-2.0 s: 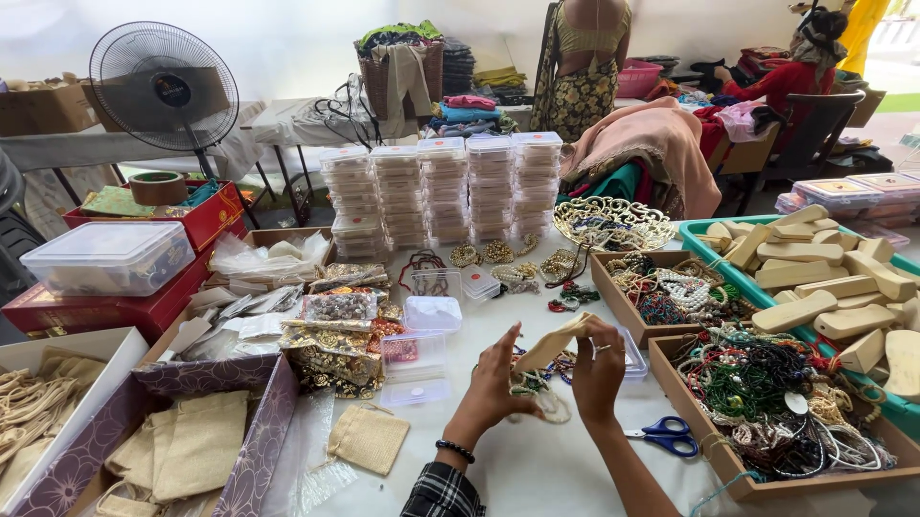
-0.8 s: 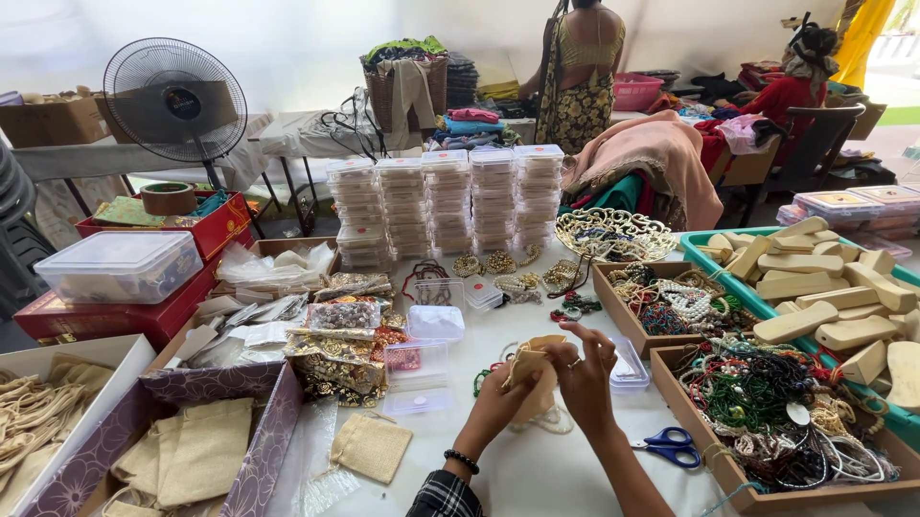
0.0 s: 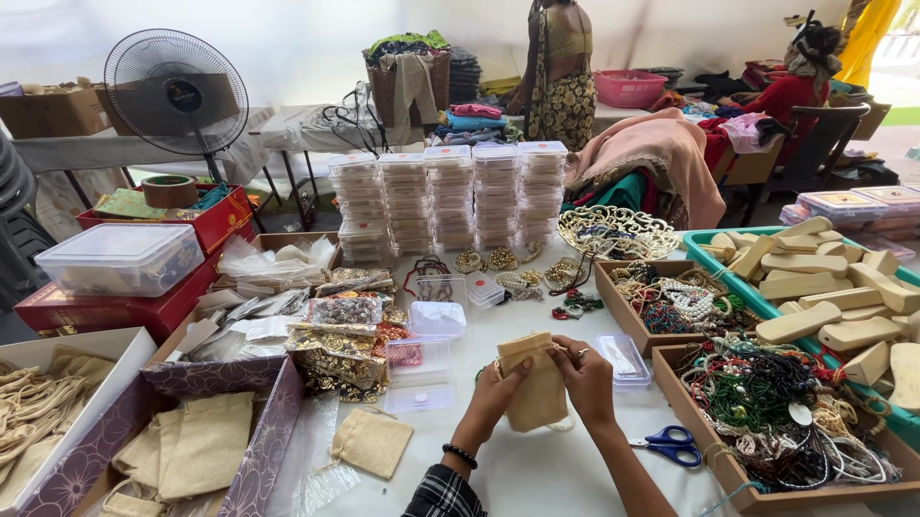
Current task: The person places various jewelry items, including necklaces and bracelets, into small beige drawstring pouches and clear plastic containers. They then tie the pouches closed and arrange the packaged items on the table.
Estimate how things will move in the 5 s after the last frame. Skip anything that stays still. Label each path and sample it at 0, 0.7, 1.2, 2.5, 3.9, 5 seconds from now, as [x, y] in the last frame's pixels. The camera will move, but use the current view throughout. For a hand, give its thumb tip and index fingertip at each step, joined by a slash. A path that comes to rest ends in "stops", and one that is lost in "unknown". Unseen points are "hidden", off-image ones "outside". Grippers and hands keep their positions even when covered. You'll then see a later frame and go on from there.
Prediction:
beige drawstring pouch: [533, 383] [531, 393] [531, 393] [531, 392] [532, 400] [517, 400]
left hand: [526, 360]/[532, 363] [525, 359]/[531, 363] [520, 352]/[528, 355] [505, 358]/[505, 356] [516, 375]/[518, 360] [494, 378]/[516, 372]
right hand: [549, 349]/[554, 338] [538, 367]/[532, 354] [538, 360]/[542, 349] [532, 365]/[542, 358] [532, 368]/[531, 359] [547, 370]/[529, 373]

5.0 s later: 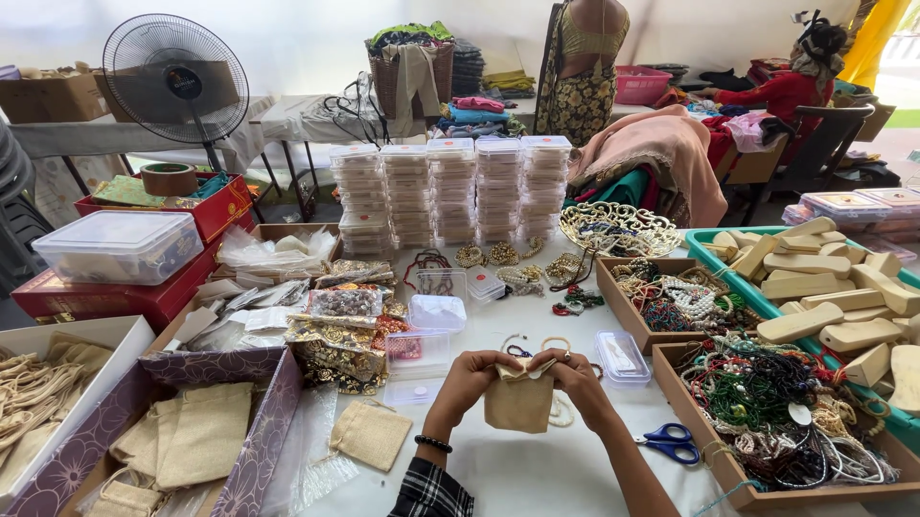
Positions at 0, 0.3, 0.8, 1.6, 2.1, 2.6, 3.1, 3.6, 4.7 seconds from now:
beige drawstring pouch: [519, 396] [519, 395] [516, 393] [515, 396] [523, 394] [525, 379] [524, 370] [525, 369] [517, 364]
left hand: [497, 374]/[519, 368] [492, 378]/[521, 367] [493, 372]/[515, 360] [511, 373]/[514, 359] [520, 362]/[523, 351] [510, 360]/[510, 331] [507, 349]/[518, 345] [499, 341]/[515, 340] [493, 353]/[501, 344]
right hand: [550, 367]/[532, 369] [559, 366]/[531, 367] [528, 373]/[519, 368] [526, 375]/[519, 369] [529, 370]/[521, 363] [535, 363]/[532, 346] [545, 361]/[539, 345] [547, 361]/[539, 359] [528, 391]/[518, 363]

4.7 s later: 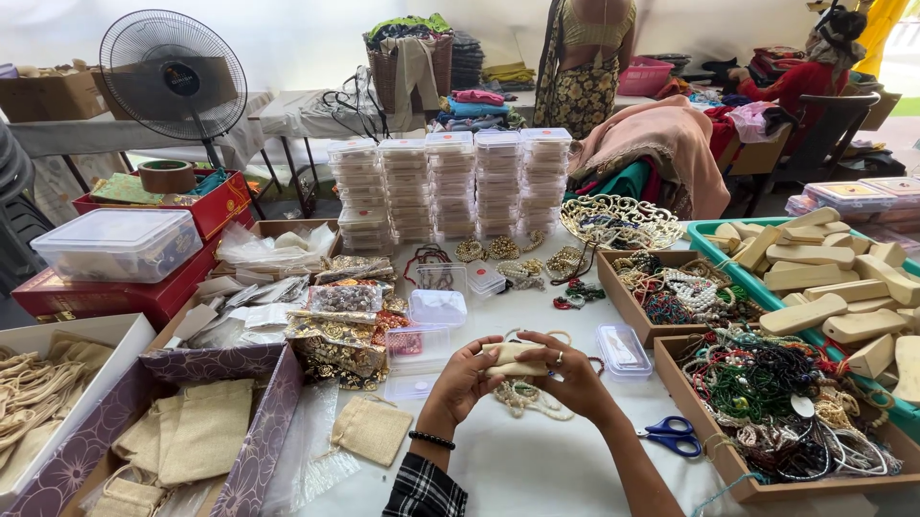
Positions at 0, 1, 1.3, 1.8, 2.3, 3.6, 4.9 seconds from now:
beige drawstring pouch: [517, 359] [522, 357] [521, 356] [525, 358] [525, 357] [530, 332] [546, 325]
clear plastic box with red sticker: [418, 360] [418, 360] [418, 360] [418, 360] [418, 360] hidden [417, 323]
left hand: [494, 349]/[501, 339] [508, 351]/[504, 315] [506, 344]/[508, 329] [519, 353]/[518, 346] [517, 348]/[519, 346] [438, 329]/[412, 313] [403, 327]/[405, 324]
right hand: [528, 386]/[519, 359] [544, 345]/[536, 327] [539, 353]/[535, 337] [547, 346]/[538, 339] [534, 356]/[538, 355] [550, 347]/[547, 342] [561, 336]/[563, 317]

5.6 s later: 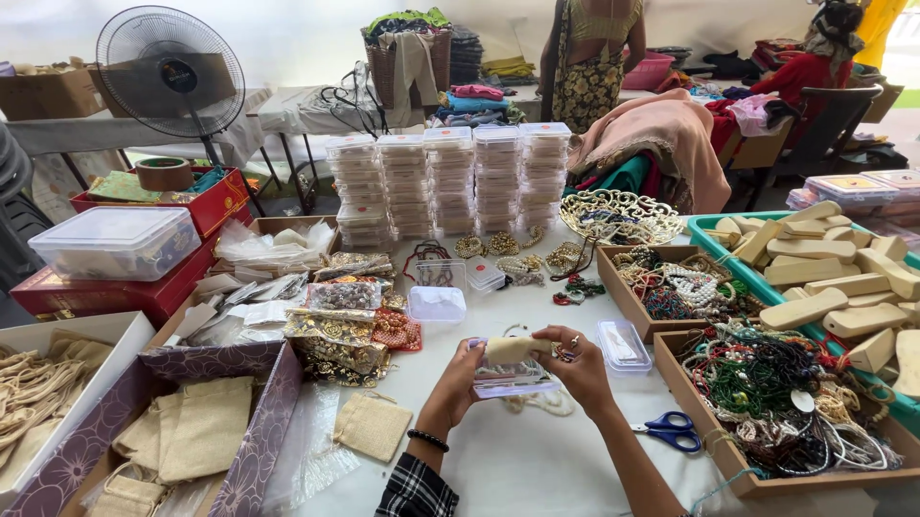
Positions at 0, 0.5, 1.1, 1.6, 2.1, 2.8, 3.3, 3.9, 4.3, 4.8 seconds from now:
beige drawstring pouch: [516, 349] [507, 357] [494, 346] [502, 351] [520, 358] [522, 360] [525, 361] hidden hidden hidden
clear plastic box with red sticker: [510, 373] [515, 374] [499, 358] [508, 363] [521, 353] [522, 357] [525, 358] [582, 322] [572, 321] [568, 322]
left hand: [482, 347]/[489, 342] [496, 341]/[496, 339] [481, 339]/[473, 328] [494, 343]/[486, 327] [470, 329]/[504, 326] [492, 336]/[500, 331] [493, 337]/[495, 331] [476, 333]/[473, 328] [524, 374]/[506, 347] [509, 373]/[511, 371]
right hand: [535, 356]/[534, 336] [525, 371]/[524, 348] [543, 349]/[536, 333] [514, 393]/[533, 309] [529, 352]/[543, 312] [540, 339]/[538, 329] [543, 338]/[541, 330] [578, 334]/[611, 324] [555, 344]/[591, 322] [544, 345]/[562, 315]

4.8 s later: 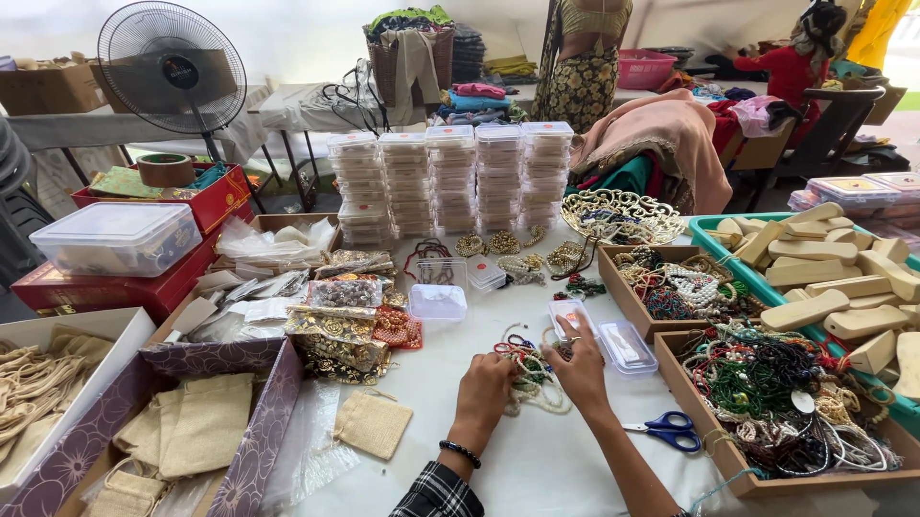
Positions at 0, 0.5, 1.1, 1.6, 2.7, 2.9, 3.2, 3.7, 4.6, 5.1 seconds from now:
red bead necklace: [515, 360] [516, 360] [519, 355] [518, 352] [513, 352] [533, 365] [527, 359] [517, 364] [515, 354] [521, 353]
left hand: [509, 373]/[512, 371] [509, 353]/[509, 352] [521, 365]/[520, 371] [511, 356]/[508, 353] [461, 332]/[491, 317] [507, 349]/[536, 352] [518, 358]/[529, 371] [508, 353]/[520, 355] [519, 363]/[526, 361] [506, 353]/[510, 352]
right hand: [545, 346]/[564, 316] [517, 364]/[510, 350] [532, 354]/[526, 345] [535, 350]/[535, 350] [543, 345]/[527, 347] [548, 343]/[535, 345] [537, 348]/[531, 349] [522, 369]/[520, 360] [521, 365]/[513, 346] [531, 362]/[524, 345]

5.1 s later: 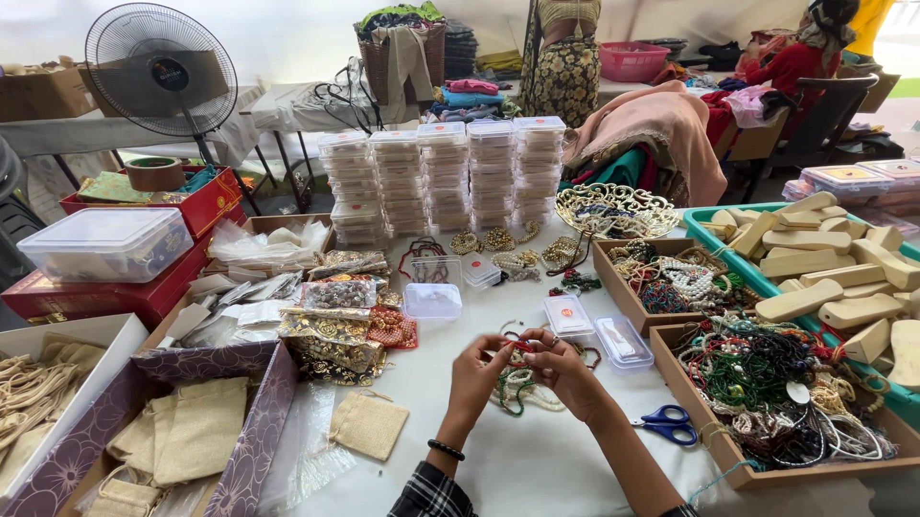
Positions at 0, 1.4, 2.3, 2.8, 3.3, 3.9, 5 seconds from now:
red bead necklace: [522, 346] [541, 340] [536, 343] [531, 346] stops
beige drawstring pouch: [201, 427] [201, 427] [198, 391] [195, 393] [187, 398] [290, 314] [386, 365]
left hand: [507, 347]/[511, 346] [278, 353]/[241, 351] [232, 399]/[199, 421] [187, 385]/[148, 438] [228, 402]/[167, 399] [279, 336]/[251, 293] [371, 351]/[368, 325]
right hand: [532, 356]/[525, 339] [545, 339]/[543, 327] [540, 341]/[536, 331] [537, 344]/[534, 334] [534, 343]/[531, 334] [534, 343]/[530, 333] [534, 347]/[530, 341]

